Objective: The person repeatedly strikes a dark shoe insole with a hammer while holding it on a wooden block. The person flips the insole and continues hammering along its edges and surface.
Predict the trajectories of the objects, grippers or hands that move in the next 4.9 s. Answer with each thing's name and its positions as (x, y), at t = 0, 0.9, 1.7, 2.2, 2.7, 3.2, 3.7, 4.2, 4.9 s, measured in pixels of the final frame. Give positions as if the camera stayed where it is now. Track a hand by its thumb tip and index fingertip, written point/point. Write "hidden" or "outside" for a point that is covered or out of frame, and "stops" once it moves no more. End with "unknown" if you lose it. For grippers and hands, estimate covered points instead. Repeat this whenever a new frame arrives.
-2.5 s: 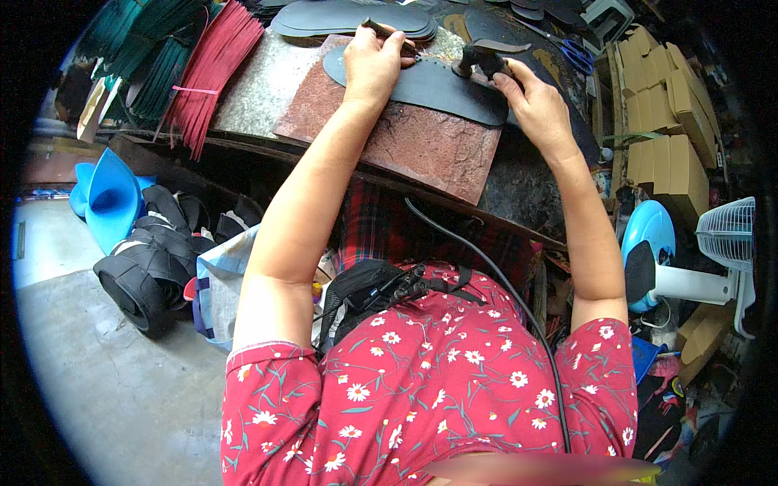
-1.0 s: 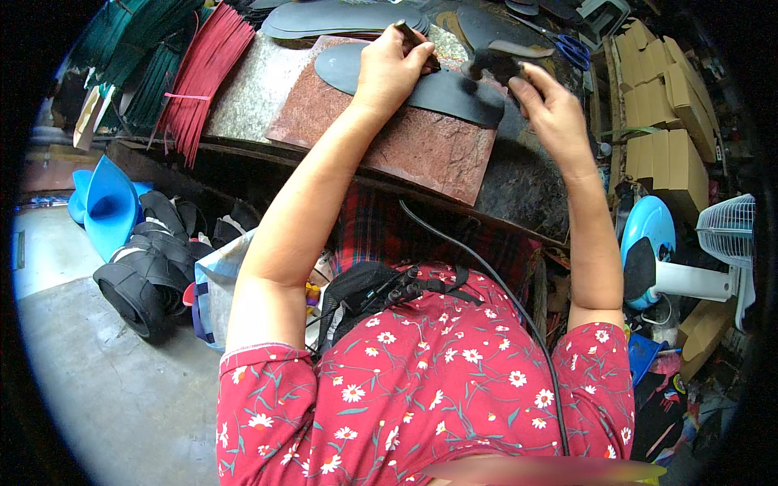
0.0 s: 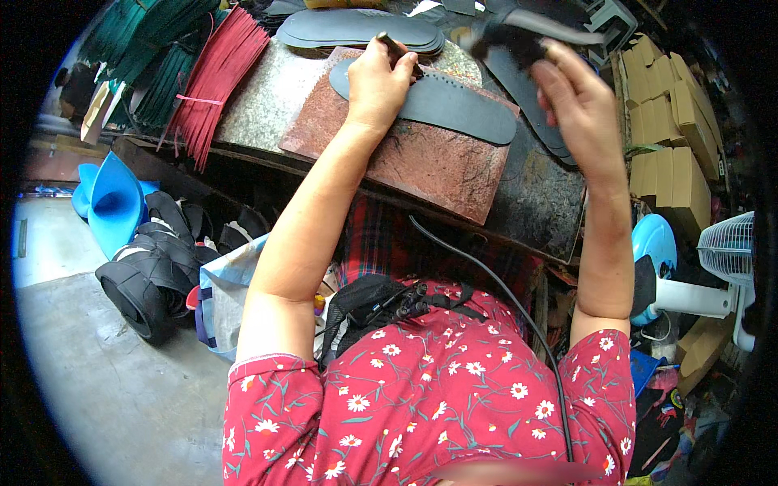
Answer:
claw hammer: (530, 49) (510, 66) (519, 92) (529, 68) (510, 86) (504, 74) (535, 43) (524, 60) (505, 81)
metal hole punch: (397, 52) (440, 58) (410, 49) (460, 62) (397, 50) (397, 51) (445, 53) (416, 49) (399, 52)
dark shoe insole: (423, 100) (442, 104) (426, 100) (451, 105) (421, 96) (421, 94) (441, 98) (425, 96) (421, 97)
left hand: (416, 54)/(404, 52) (449, 64)/(435, 52) (432, 50)/(424, 52) (466, 74)/(453, 59) (412, 52)/(403, 52) (418, 49)/(408, 48) (443, 62)/(433, 54) (433, 54)/(422, 52) (413, 52)/(405, 51)
right hand: (536, 74)/(530, 52) (523, 72)/(521, 51) (516, 101)/(525, 93) (537, 78)/(536, 64) (515, 93)/(519, 88) (503, 81)/(510, 74) (527, 59)/(525, 41) (530, 77)/(530, 65) (507, 83)/(513, 81)

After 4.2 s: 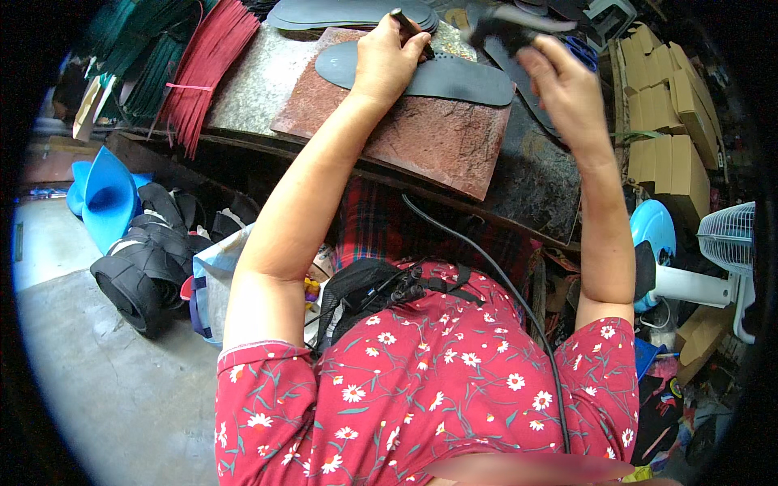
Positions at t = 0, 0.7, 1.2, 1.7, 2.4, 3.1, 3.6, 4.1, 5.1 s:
claw hammer: (520, 36) (501, 59) (507, 46) (571, 13) (516, 34) (547, 173) (544, 183) stops
metal hole punch: (410, 29) (392, 32) (398, 30) (431, 31) (399, 31) (397, 32) (327, 23) (335, 39) (334, 50)
dark shoe insole: (419, 75) (415, 76) (417, 73) (430, 77) (416, 75) (420, 71) (376, 51) (353, 10) (353, 10)
dark shoe insole: (518, 75) (518, 75) (518, 75) (518, 75) (518, 75) (518, 75) (518, 75) (525, 62) (531, 51)
left hand: (427, 34)/(415, 32) (407, 32)/(398, 31) (416, 31)/(406, 26) (439, 43)/(424, 30) (413, 32)/(402, 31) (409, 29)/(403, 29) (342, 11)/(340, 14) (347, 31)/(343, 32) (346, 43)/(344, 43)
right hand: (527, 55)/(527, 44) (503, 62)/(509, 61) (503, 54)/(510, 49) (532, 32)/(525, 11) (523, 51)/(522, 43) (544, 185)/(551, 160) (428, 63)/(412, 34) (423, 22)/(422, 2) (563, 92)/(570, 83)

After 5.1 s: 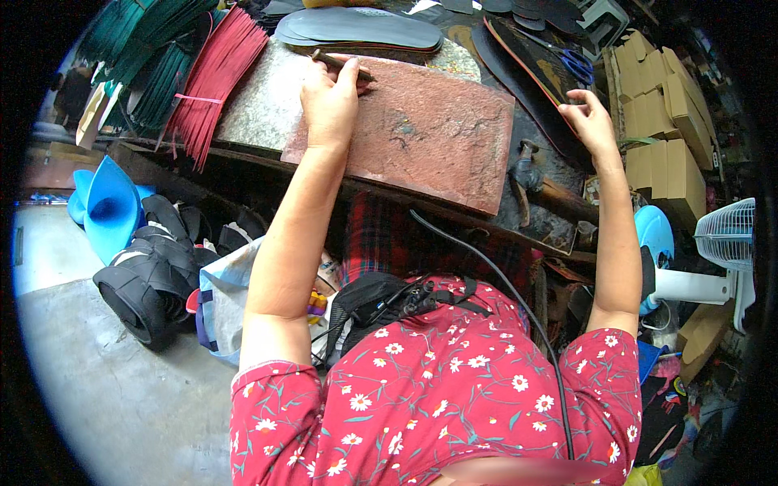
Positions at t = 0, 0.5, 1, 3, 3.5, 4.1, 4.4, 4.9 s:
claw hammer: (547, 194) (547, 194) (547, 194) (513, 104) (523, 86) (531, 91) (525, 107) (535, 97)
metal hole punch: (343, 67) (286, 83) (335, 74) (410, 57) (445, 63) (457, 67) (429, 62) (447, 64)
dark shoe insole: (530, 67) (400, 82) (414, 99) (428, 103) (447, 110) (455, 114) (436, 107) (451, 110)
left hand: (354, 60)/(352, 60) (298, 71)/(292, 71) (345, 68)/(343, 66) (428, 60)/(418, 53) (451, 70)/(441, 64) (459, 73)/(448, 62) (444, 63)/(436, 61) (458, 68)/(447, 59)
right hand: (561, 105)/(567, 96) (473, 114)/(460, 87) (475, 141)/(466, 116) (517, 109)/(521, 84) (538, 105)/(541, 73) (541, 106)/(547, 77) (529, 120)/(536, 102) (533, 113)/(536, 94)

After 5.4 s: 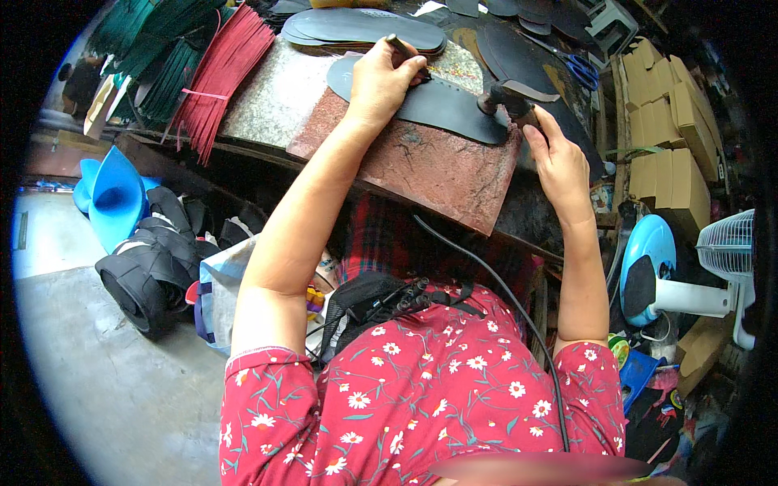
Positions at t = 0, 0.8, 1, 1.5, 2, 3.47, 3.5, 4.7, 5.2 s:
claw hammer: (521, 111) (521, 107) (582, 76) (518, 105) (557, 59) (596, 77) (561, 63) (555, 82) (524, 107)
metal hole punch: (407, 55) (441, 64) (446, 65) (416, 52) (403, 56) (446, 60) (456, 61) (443, 61) (404, 46)
dark shoe insole: (422, 103) (434, 107) (437, 107) (428, 100) (422, 101) (441, 108) (449, 110) (438, 107) (421, 100)
left hand: (422, 57)/(413, 54) (456, 71)/(448, 66) (462, 74)/(451, 65) (433, 51)/(426, 50) (417, 57)/(407, 54) (453, 73)/(442, 61) (453, 74)/(443, 61) (459, 72)/(447, 61) (421, 45)/(416, 43)
right hand: (528, 126)/(535, 109) (529, 119)/(531, 103) (576, 103)/(574, 77) (524, 119)/(530, 101) (557, 88)/(557, 58) (591, 84)/(581, 42) (567, 85)/(561, 50) (564, 106)/(564, 80) (531, 125)/(535, 105)

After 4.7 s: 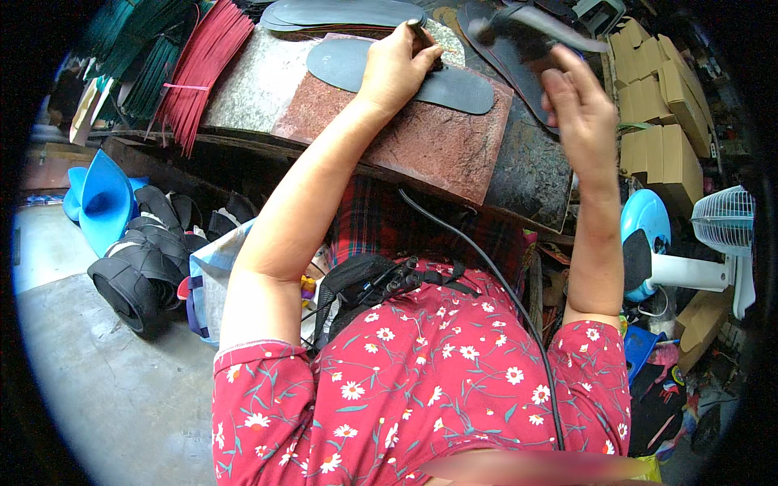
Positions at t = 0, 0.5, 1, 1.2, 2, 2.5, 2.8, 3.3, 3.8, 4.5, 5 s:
claw hammer: (537, 51) (508, 80) (581, 30) (497, 41) (510, 75) (516, 57) (513, 68) (505, 79) (589, 33) (561, 35) (522, 40)
metal hole punch: (423, 38) (383, 25) (393, 34) (417, 35) (390, 35) (429, 36) (414, 39) (398, 30) (407, 33) (387, 34) (403, 38)
dark shoe insole: (421, 84) (403, 78) (404, 79) (421, 81) (404, 77) (432, 83) (417, 82) (409, 79) (417, 80) (406, 76) (410, 80)
left hand: (440, 48)/(427, 38) (400, 23)/(395, 21) (412, 41)/(402, 35) (418, 43)/(407, 37) (411, 35)/(403, 34) (433, 45)/(423, 38) (429, 42)/(419, 39) (415, 29)/(410, 32) (422, 44)/(409, 35) (398, 30)/(396, 28) (417, 41)/(408, 38)
right hand: (548, 74)/(547, 49) (516, 97)/(519, 78) (559, 47)/(554, 12) (499, 58)/(499, 44) (516, 87)/(518, 77) (516, 78)/(519, 62) (524, 81)/(523, 67) (515, 94)/(519, 80) (576, 47)/(568, 9) (563, 52)/(559, 29) (533, 61)/(531, 43)

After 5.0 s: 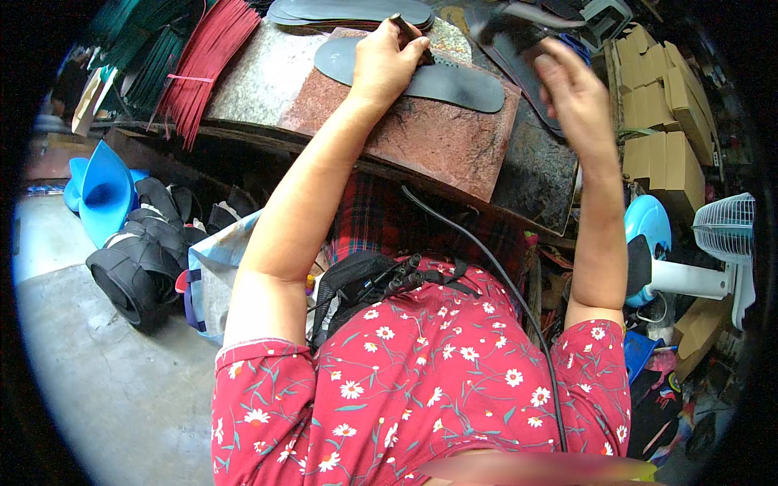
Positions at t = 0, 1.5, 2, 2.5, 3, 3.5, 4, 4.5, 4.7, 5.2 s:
claw hammer: (530, 41) (510, 74) (615, 57) (504, 74) (518, 61) (533, 45) (554, 113) (536, 167) stops
metal hole punch: (411, 35) (392, 25) (405, 33) (408, 35) (436, 39) (404, 33) (407, 35) (373, 36) (372, 49) (362, 43)
dark shoe insole: (416, 78) (411, 77) (413, 77) (413, 79) (437, 80) (413, 78) (419, 73) (412, 70) (380, 54) (358, 4)
left hand: (424, 39)/(415, 36) (410, 23)/(406, 26) (423, 40)/(413, 33) (421, 35)/(416, 33) (443, 47)/(432, 38) (420, 38)/(409, 37) (423, 37)/(411, 28) (396, 35)/(385, 31) (392, 45)/(380, 39) (372, 39)/(372, 39)
right hand: (541, 63)/(539, 45) (518, 89)/(521, 76) (607, 58)/(595, 23) (514, 87)/(517, 73) (515, 79)/(518, 61) (543, 71)/(540, 52) (545, 127)/(554, 106) (454, 104)/(443, 65) (436, 63)/(414, 35) (423, 21)/outside

